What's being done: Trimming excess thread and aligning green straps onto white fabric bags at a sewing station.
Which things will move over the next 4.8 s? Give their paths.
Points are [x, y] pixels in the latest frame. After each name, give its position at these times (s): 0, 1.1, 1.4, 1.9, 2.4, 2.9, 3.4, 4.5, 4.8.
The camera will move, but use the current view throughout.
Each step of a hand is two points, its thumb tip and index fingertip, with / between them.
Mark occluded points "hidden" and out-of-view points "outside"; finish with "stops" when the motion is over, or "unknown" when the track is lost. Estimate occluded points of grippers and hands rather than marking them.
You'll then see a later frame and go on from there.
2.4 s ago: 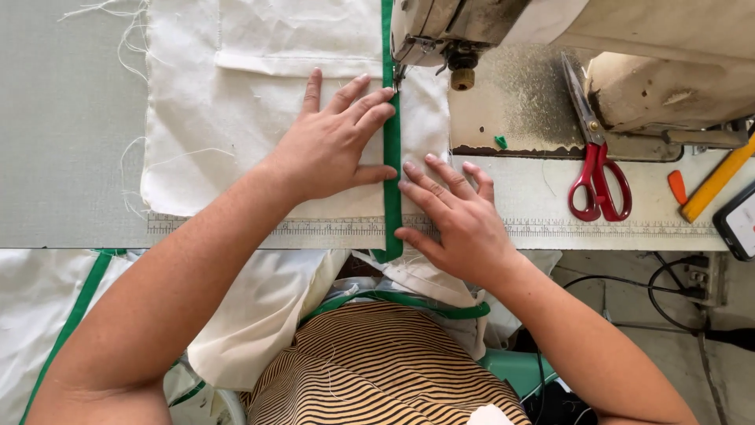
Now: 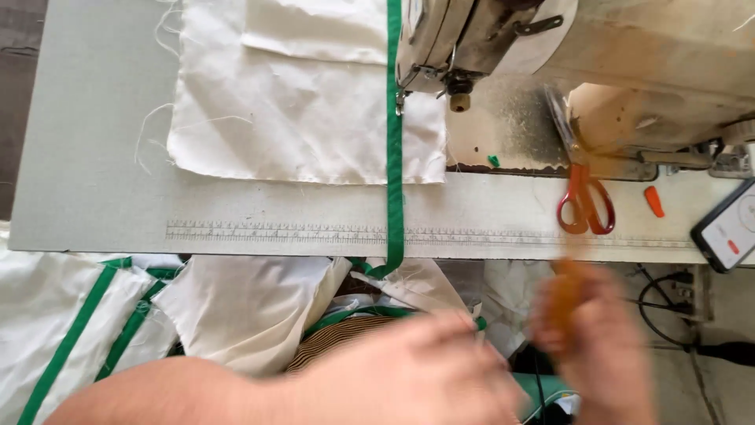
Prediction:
yellow ruler: [572, 254] [382, 257] stops
orange tailor's chalk: [654, 201] [654, 201] [654, 201] [654, 201] [654, 201] [668, 189] [489, 152] [421, 135] [650, 200]
left hand: [471, 394]/[500, 372] [379, 197]/[373, 167] [381, 200]/[376, 165] [386, 205]/[379, 164] [387, 205]/[385, 177] [364, 188]/[381, 170] [379, 200]/[385, 176] [395, 212]/[395, 173] [396, 211]/[393, 170]
right hand: [579, 310]/[578, 276] [382, 314]/[378, 314] [384, 315]/[379, 313] [385, 311]/[380, 310] [571, 245]/[559, 235] [665, 190]/[673, 191] [496, 160]/[492, 155] [433, 138]/[425, 136] [654, 199]/[650, 192]

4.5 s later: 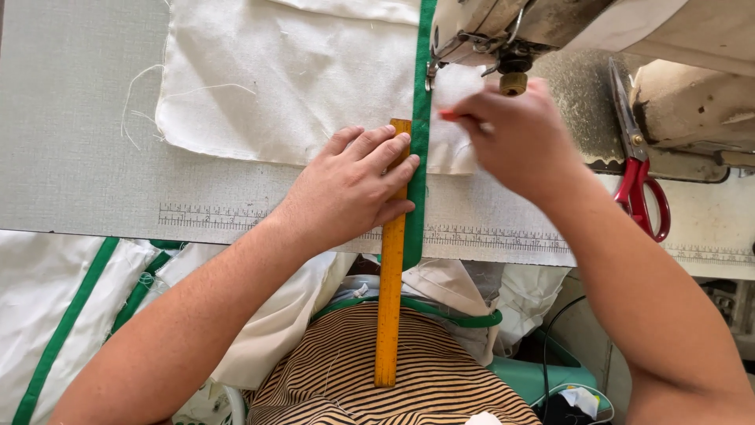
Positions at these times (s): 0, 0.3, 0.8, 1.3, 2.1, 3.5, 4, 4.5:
white fabric bag panel with pocket: [319, 59] [319, 59] [319, 59] [319, 59] [329, 31] [312, 9] [309, 8] [320, 31]
green fabric strap: [420, 128] [420, 128] [420, 128] [420, 128] [423, 130] [421, 113] [420, 104] [416, 116]
yellow ruler: [393, 254] [395, 258] [389, 213] outside outside stops
orange tailor's chalk: [451, 116] [715, 203] [722, 214] stops
left hand: [412, 204]/[415, 159] [414, 204]/[414, 155] [390, 195]/[385, 137] [411, 186]/[406, 145] [419, 115]/[417, 83] [436, 105]/[432, 38] [435, 100]/[435, 28] outside
right hand: [464, 118]/[455, 115] [718, 202]/[714, 193] [382, 319]/[385, 327] outside [432, 216]/[440, 176] [687, 185]/[684, 120] unknown

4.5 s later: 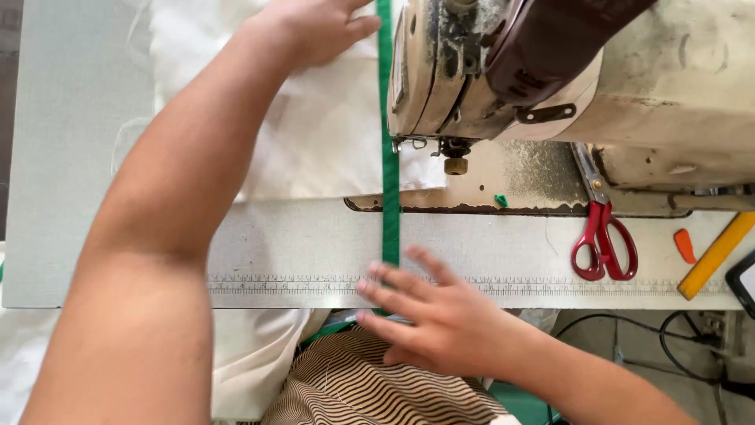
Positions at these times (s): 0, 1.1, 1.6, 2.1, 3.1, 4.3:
white fabric bag panel with pocket: [295, 89] [297, 198] [289, 192] [296, 202] [360, 229] [445, 244]
green fabric strap: [389, 159] [389, 148] [385, 134] [372, 137] [377, 139] [379, 180]
left hand: [366, 22]/outside [391, 215]/[394, 149] [391, 202]/[396, 134] [260, 114]/[261, 61] [174, 91]/[114, 41] [387, 211]/[379, 149]
right hand: [407, 348]/[392, 298] [417, 193]/[407, 150] [488, 213]/[474, 161] [654, 346]/[676, 286] [464, 304]/[504, 250] [405, 247]/[446, 189]

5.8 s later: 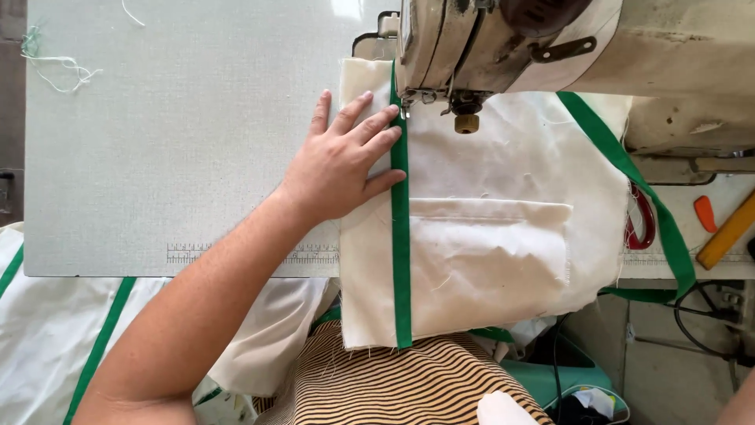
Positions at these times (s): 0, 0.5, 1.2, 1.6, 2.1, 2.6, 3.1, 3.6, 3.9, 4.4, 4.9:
white fabric bag panel with pocket: [472, 207] [475, 212] [476, 210] [477, 204] [479, 202] [478, 198] [471, 161] [471, 160] [475, 154] [463, 133] [459, 144]
green fabric strap: [400, 153] [401, 161] [400, 188] [403, 193] [404, 193] [403, 187] [400, 161] [400, 160] [401, 152] [400, 140] [399, 144]
left hand: [403, 174]/[400, 134] [405, 183]/[398, 141] [409, 227]/[400, 160] [399, 266]/[382, 211] [405, 259]/[382, 203] [408, 250]/[399, 190] [404, 205]/[396, 146] [407, 257]/[394, 200] [404, 262]/[397, 190] [402, 222]/[396, 151] [393, 194]/[381, 155]

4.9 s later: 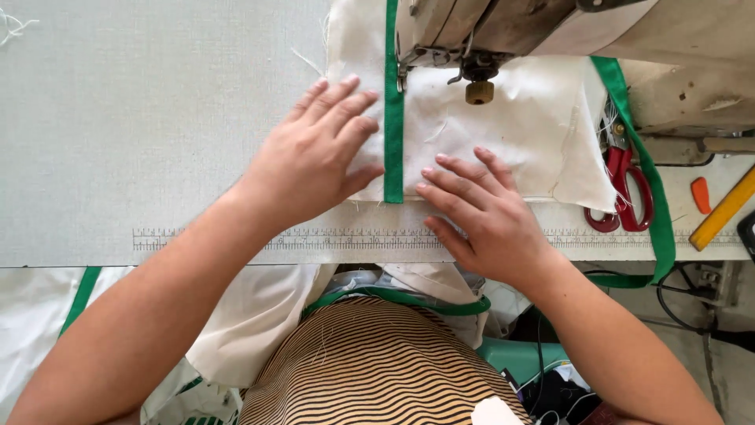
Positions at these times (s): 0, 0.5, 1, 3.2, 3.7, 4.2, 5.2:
white fabric bag panel with pocket: [460, 112] [466, 103] [455, 80] outside outside [71, 149] [72, 162]
green fabric strap: [394, 112] [396, 101] [393, 68] outside outside [78, 97] [88, 105]
red-handled scissors: [618, 163] [618, 163] [618, 163] [618, 163] [618, 163] [612, 163] [401, 288]
left hand: [386, 169]/[373, 124] [398, 181]/[386, 126] [394, 136]/[383, 78] [404, 14]/outside [217, 41]/[141, 26] [215, 212]/[150, 140] [304, 209]/[231, 131]
right hand: [426, 219]/[417, 190] [412, 214]/[404, 182] [413, 163]/[403, 134] unknown

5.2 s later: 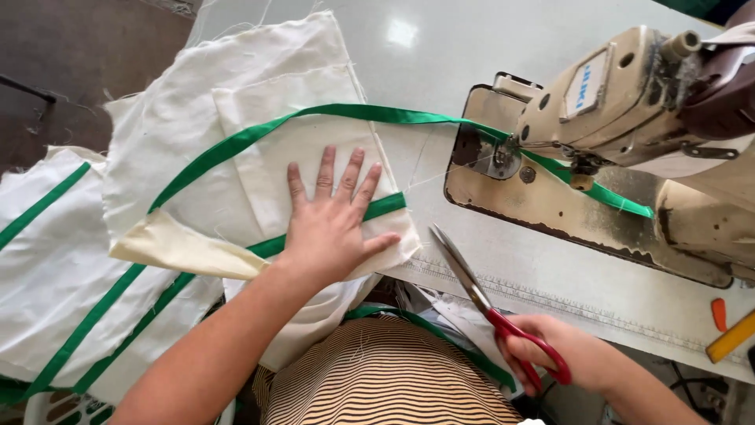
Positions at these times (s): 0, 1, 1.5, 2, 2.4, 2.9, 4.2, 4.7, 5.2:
white fabric bag panel with pocket: [260, 153] [212, 184] [320, 172] [351, 165] [354, 145] [354, 155] [372, 178] stops
green fabric strap: [289, 118] [215, 105] [320, 135] [343, 163] [331, 155] [336, 238] [364, 320] [360, 299] [385, 262]
red-handled scissors: [495, 316] [663, 244] stops
left hand: [403, 237]/[378, 164] [333, 160]/[296, 112] [425, 195]/[428, 114] [316, 197]/[323, 168] [324, 111]/[323, 77] [368, 218]/[350, 166] [379, 315]/[381, 297] [286, 189]/[281, 183] unknown
right hand: [501, 342]/[512, 366] [494, 231]/[504, 193] [533, 197]/[555, 203] [579, 200]/[562, 210] [409, 229]/[392, 198] [450, 326]/[430, 317] [384, 366]/[399, 344] [426, 341]/[428, 343] [463, 348]/[464, 332]

